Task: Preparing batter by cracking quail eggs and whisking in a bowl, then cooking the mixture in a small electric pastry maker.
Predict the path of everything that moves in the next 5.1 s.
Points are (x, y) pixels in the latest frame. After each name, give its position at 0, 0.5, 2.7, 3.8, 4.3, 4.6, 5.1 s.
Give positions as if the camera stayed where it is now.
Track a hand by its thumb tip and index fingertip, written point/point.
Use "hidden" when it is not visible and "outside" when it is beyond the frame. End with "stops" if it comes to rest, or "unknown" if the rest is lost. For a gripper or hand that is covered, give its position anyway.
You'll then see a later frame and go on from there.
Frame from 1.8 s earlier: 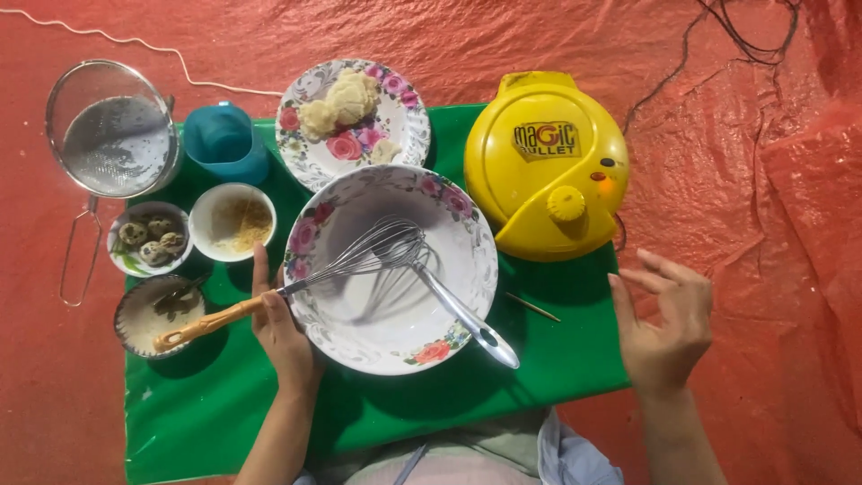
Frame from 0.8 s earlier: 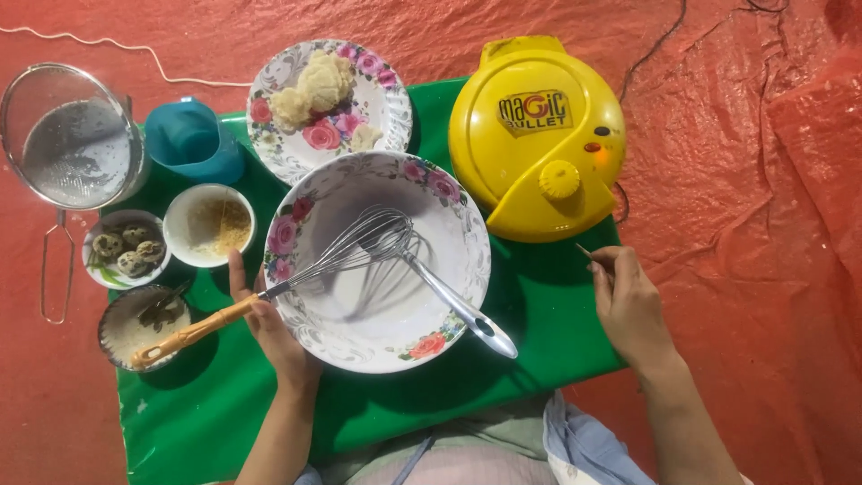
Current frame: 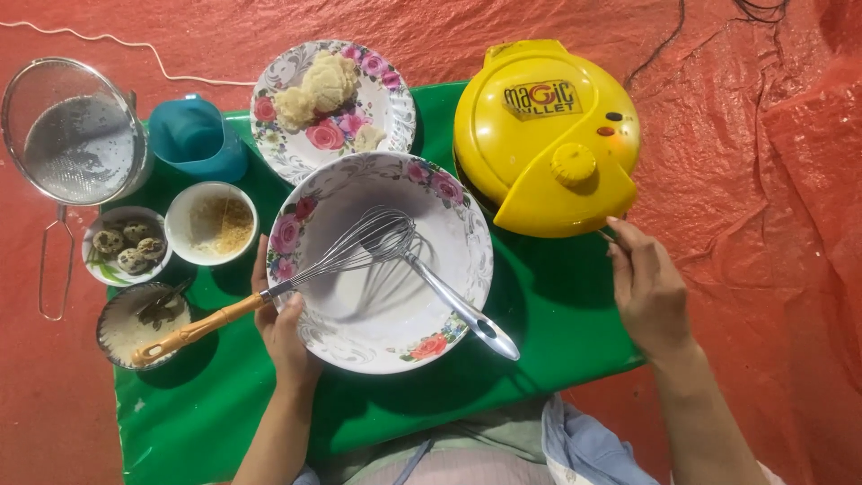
wooden toothpick: (609, 238) (629, 223) (581, 314) stops
yellow pastry maker lid: (547, 139) (553, 136) (490, 149) stops
black power strip: hidden hidden (573, 211) (573, 211) (571, 223) (593, 224) (681, 243)
left hand: (298, 285)/(261, 235) (298, 311)/(283, 260) (512, 406)/(507, 396) unknown
right hand: (612, 244)/(610, 218) (643, 234)/(640, 196) (560, 294)/(566, 282) (499, 255)/(508, 251) (497, 257)/(508, 253) (519, 254)/(530, 253) (576, 265)/(589, 266)

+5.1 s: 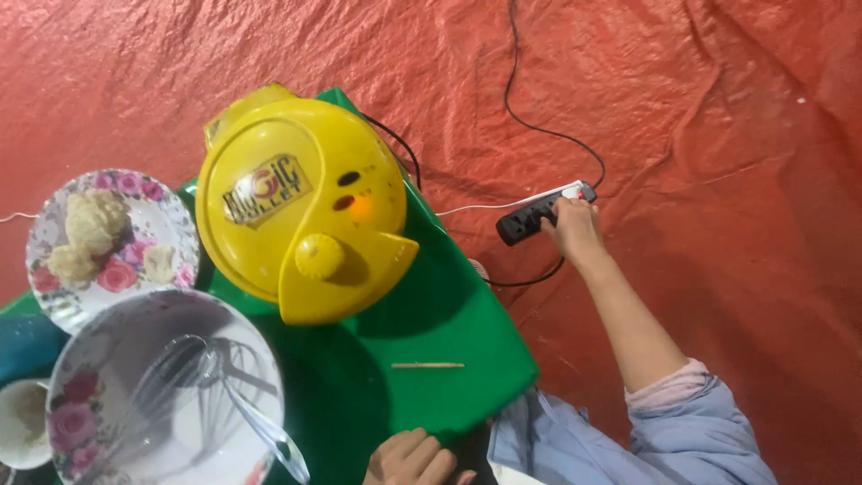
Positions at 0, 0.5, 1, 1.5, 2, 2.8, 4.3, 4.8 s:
black power strip: (544, 213) (564, 230) (612, 287) (630, 283) (594, 283) (572, 232) (508, 227) hidden
black plug with cord: (551, 213) (579, 193) (588, 194) (598, 193) (677, 176) (531, 249) hidden hidden
left hand: (476, 460)/(436, 471) (557, 275)/(541, 263) (551, 232)/(531, 201) (558, 236)/(555, 191) (552, 206)/(553, 190) (541, 210)/(526, 172) unknown
right hand: (545, 223)/(558, 219) (574, 203)/(590, 197) (598, 210)/(613, 202) (608, 209)/(621, 204) (697, 192)/(704, 186) (542, 208)/(567, 167) (515, 217)/(511, 201) (713, 306)/(704, 311)

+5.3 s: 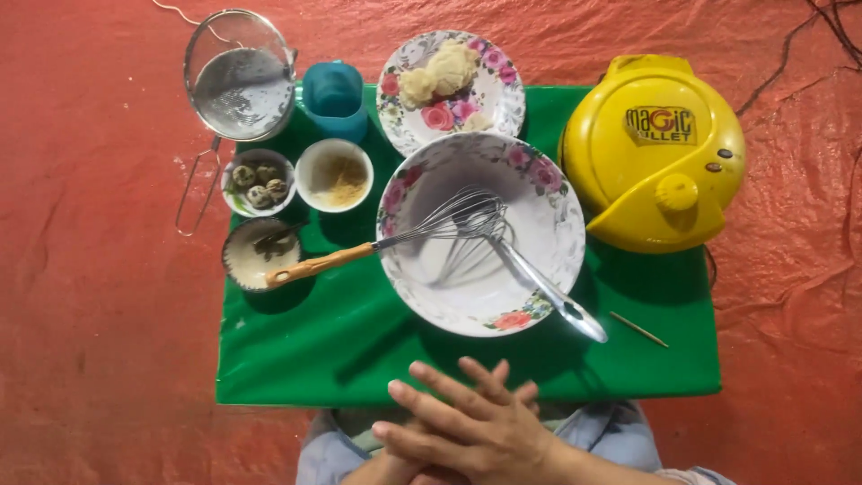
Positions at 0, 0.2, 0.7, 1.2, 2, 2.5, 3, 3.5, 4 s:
wooden toothpick: (638, 329) (638, 329) (638, 329) (638, 329) (554, 313) (585, 251) (595, 241) (609, 227) (630, 209)
yellow pastry maker lid: (655, 156) (655, 156) (655, 156) (655, 156) (655, 156) (655, 156) (545, 145) (550, 143) (558, 136)
left hand: (401, 378)/(475, 368) (314, 418)/(409, 351) (311, 310)/(314, 289) (309, 308)/(297, 284) (305, 307)/(304, 281) (303, 307)/(308, 281) (295, 306)/(316, 291) (291, 297)/(289, 268) (286, 297)/(289, 268)
right hand: (412, 468)/(384, 421) (429, 464)/(406, 425) (600, 337)/(596, 349) (609, 237)/(625, 223) (570, 327)/(578, 317) (595, 272)/(604, 253) (603, 259)/(608, 230) (628, 246)/(629, 212) (662, 228)/(654, 194)

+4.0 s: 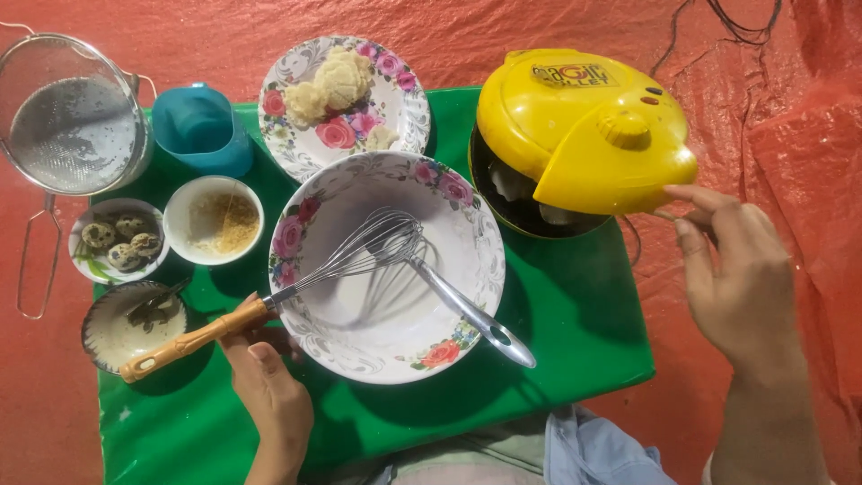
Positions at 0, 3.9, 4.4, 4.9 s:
wooden toothpick: (665, 216) hidden (662, 262) (616, 239)
yellow pastry maker lid: (585, 132) outside stops
left hand: (253, 341)/(253, 298) (292, 346)/(266, 299) (298, 354)/(262, 304) (298, 359)/(264, 301)
right hand: (685, 231)/(677, 194) (847, 248)/(861, 229) (659, 258)/(670, 242) (617, 249)/(618, 230)

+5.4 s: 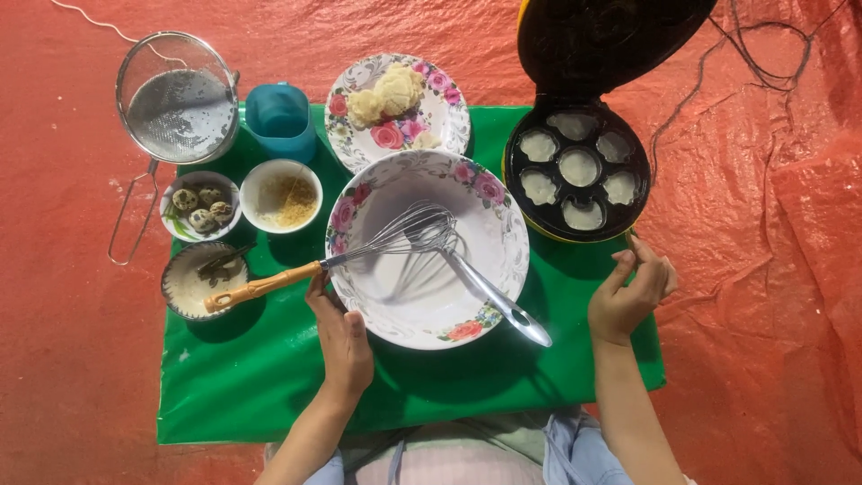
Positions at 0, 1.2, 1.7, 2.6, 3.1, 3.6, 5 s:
wooden toothpick: (629, 241) (617, 248) (620, 247) (646, 259) (638, 210) (586, 191) (569, 189)
right hand: (632, 250)/(631, 235) (615, 258)/(616, 248) (617, 258)/(616, 252) (636, 260)/(643, 255) (652, 205)/(659, 204) (591, 192)/(595, 187) (576, 183)/(581, 183)

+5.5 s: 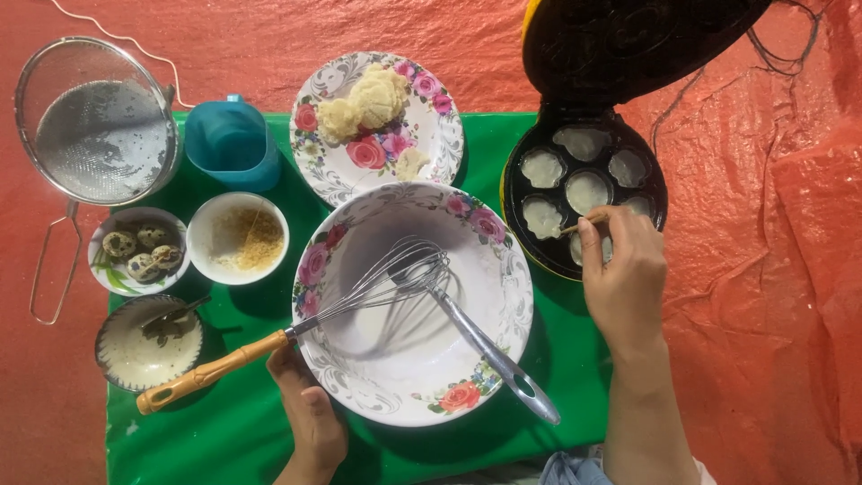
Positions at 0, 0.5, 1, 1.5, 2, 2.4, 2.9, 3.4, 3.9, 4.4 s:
wooden toothpick: (578, 226) (578, 226) (582, 216) (582, 217) (587, 229) (582, 231) (583, 230) (583, 232) (582, 233) (630, 223)
right hand: (581, 225)/(587, 222) (586, 225)/(589, 219) (585, 222)/(586, 214) (583, 220)/(583, 214) (594, 231)/(598, 226) (584, 232)/(590, 227) (589, 231)/(595, 226) (587, 229)/(595, 227) (586, 234)/(589, 229) (639, 226)/(644, 226)

